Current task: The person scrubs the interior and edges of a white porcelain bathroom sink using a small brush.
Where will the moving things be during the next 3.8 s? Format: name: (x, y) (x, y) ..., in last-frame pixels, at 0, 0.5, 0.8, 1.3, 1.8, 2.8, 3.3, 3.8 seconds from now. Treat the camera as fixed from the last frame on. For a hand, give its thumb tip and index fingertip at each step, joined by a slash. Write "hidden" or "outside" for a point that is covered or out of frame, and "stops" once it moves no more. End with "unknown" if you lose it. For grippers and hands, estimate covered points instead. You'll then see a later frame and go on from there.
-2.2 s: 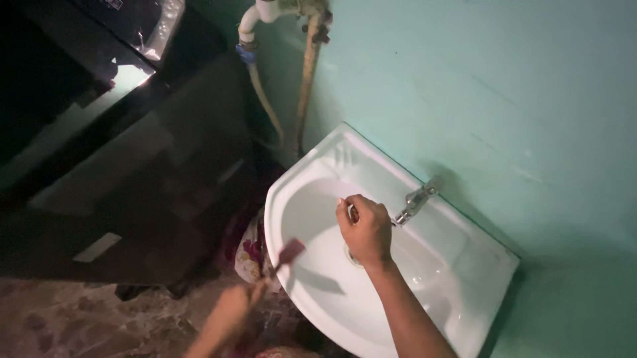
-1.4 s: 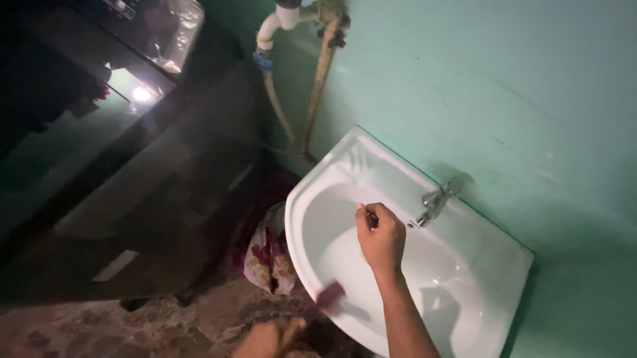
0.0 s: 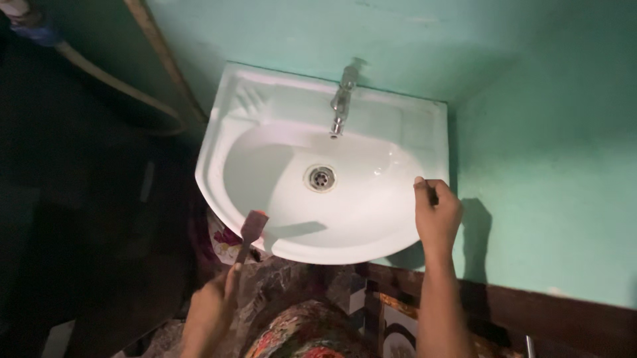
small maroon scrub brush with orange bristles: (245, 249) (352, 259) (264, 251) (407, 256) (283, 259) (432, 232) (385, 254) (442, 185)
left hand: (233, 274)/(234, 285) (341, 274)/(336, 297) (262, 278)/(263, 295) (402, 271)/(396, 294) (284, 281)/(286, 308) (430, 242)/(423, 263) (381, 272)/(379, 297) (443, 188)/(429, 210)
right hand: (418, 181)/(419, 189) (412, 226)/(416, 231) (421, 226)/(424, 228) (439, 226)/(440, 227) (429, 223)/(430, 224) (477, 216)/(473, 221) (500, 209)/(494, 212) (505, 207)/(498, 213)

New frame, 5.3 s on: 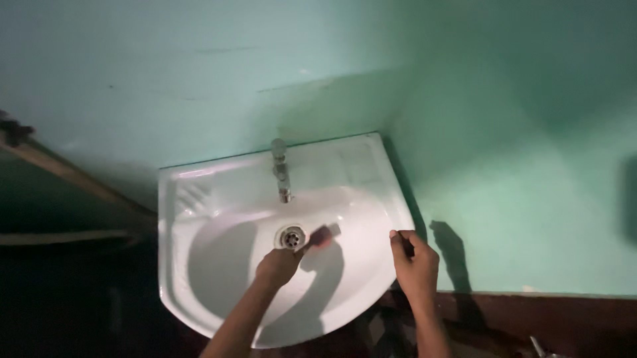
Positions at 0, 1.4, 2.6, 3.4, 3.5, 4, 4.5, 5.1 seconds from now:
small maroon scrub brush with orange bristles: (308, 246) (331, 229) (263, 284) (236, 283) (228, 270) (309, 266) (255, 249) (260, 247)
left hand: (302, 256)/(299, 257) (321, 249)/(312, 250) (258, 294)/(259, 294) (236, 293)/(236, 301) (225, 288)/(226, 298) (308, 273)/(303, 288) (251, 261)/(250, 268) (260, 255)/(258, 268)
right hand: (391, 233)/(395, 238) (417, 210)/(416, 221) (409, 209)/(408, 212) (367, 211)/(370, 218) stops

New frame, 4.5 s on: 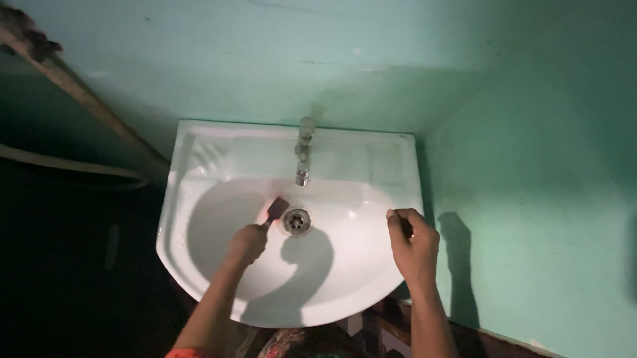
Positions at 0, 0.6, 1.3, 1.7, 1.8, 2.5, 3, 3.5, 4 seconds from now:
small maroon scrub brush with orange bristles: (269, 221) (274, 220) (264, 224) (324, 254) (319, 256) (267, 246) (296, 273) (304, 211) (306, 274)
left hand: (263, 232)/(261, 238) (273, 228)/(268, 240) (254, 240)/(262, 233) (308, 269)/(308, 265) (305, 275)/(312, 264) (267, 254)/(282, 252) (278, 277)/(281, 282) (207, 270)/(224, 262) (200, 266)/(213, 259)
right hand: (390, 213)/(390, 218) (394, 215)/(394, 219) (397, 222)/(398, 226) (389, 225)/(391, 228) (386, 227)/(387, 230) (278, 271)/(276, 260) (313, 266)/(320, 271) (316, 212)/(321, 217) (319, 268)/(326, 272)

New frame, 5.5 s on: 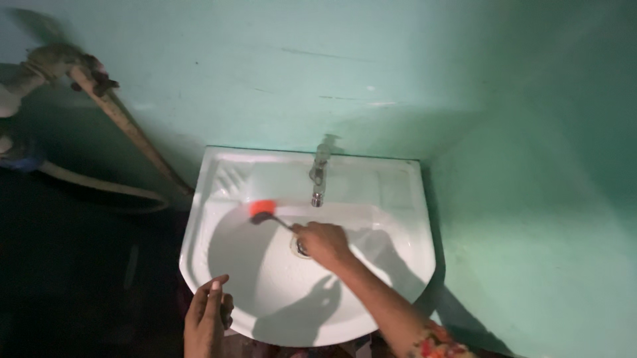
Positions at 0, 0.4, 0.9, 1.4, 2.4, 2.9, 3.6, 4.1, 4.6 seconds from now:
small maroon scrub brush with orange bristles: (280, 222) (343, 226) (297, 222) (369, 241) (347, 284) (315, 239) (352, 239) (388, 268) (311, 303)
left hand: (217, 285)/(225, 282) (225, 278)/(235, 278) (238, 273)/(247, 273) (246, 270)/(256, 268) (242, 275)/(249, 271) (236, 279)/(245, 275) (239, 278)/(247, 277) (235, 278)/(243, 276) (240, 277)/(247, 275)
right hand: (301, 236)/(293, 228) (362, 246)/(357, 239) (312, 230)/(310, 229) (380, 240)/(381, 245) (358, 275)/(366, 285) (321, 245)/(320, 244) (359, 240)/(363, 249) (398, 264)/(399, 274) (326, 299)/(332, 306)

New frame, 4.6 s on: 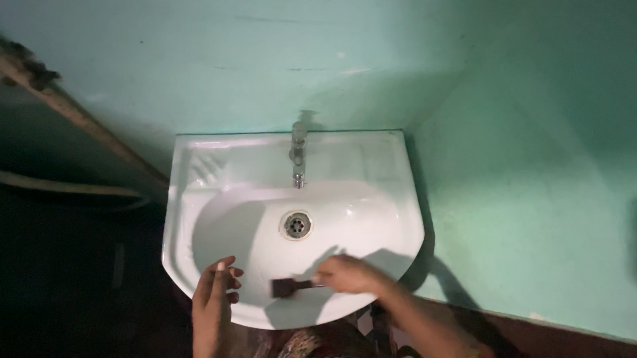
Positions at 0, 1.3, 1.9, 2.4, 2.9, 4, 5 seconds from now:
small maroon scrub brush with orange bristles: (302, 284) (372, 256) (368, 200) (359, 269) (379, 224) (335, 287) (298, 283)
left hand: (224, 267)/(233, 264) (221, 265)/(230, 264) (227, 258)/(238, 254) (228, 261)/(238, 257) (226, 263)/(235, 260) (241, 256)/(251, 251) (237, 257)/(248, 254)
right hand: (316, 279)/(323, 285) (385, 262)/(390, 270) (386, 215)/(387, 214) (379, 274)/(376, 277) (388, 240)/(390, 245) (352, 289)/(353, 296) (315, 288)/(314, 290)

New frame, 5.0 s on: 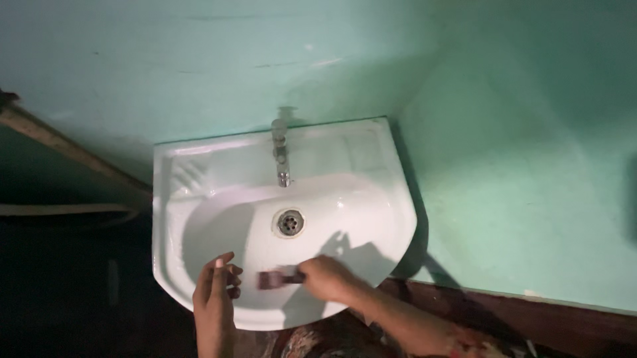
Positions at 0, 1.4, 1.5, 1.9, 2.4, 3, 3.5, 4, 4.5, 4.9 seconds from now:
small maroon scrub brush with orange bristles: (289, 279) (212, 274) (242, 287) (218, 296) (200, 286) (178, 217) (181, 203) (243, 169) (181, 181) (169, 189)
left hand: (220, 260)/(233, 256) (108, 329)/(83, 333) (100, 337)/(81, 341) (83, 357)/(73, 351) outside outside/(79, 346) outside/(70, 356) (80, 351)/(74, 345) (95, 356)/(89, 354) (108, 329)/(99, 325)
right hand: (307, 283)/(305, 284) (234, 273)/(233, 280) (262, 281)/(261, 285) (241, 291)/(237, 290) (214, 287)/(209, 284) (202, 226)/(196, 224) (196, 208)/(195, 211) (250, 184)/(246, 179) (193, 187)/(187, 190) (187, 195)/(187, 202)

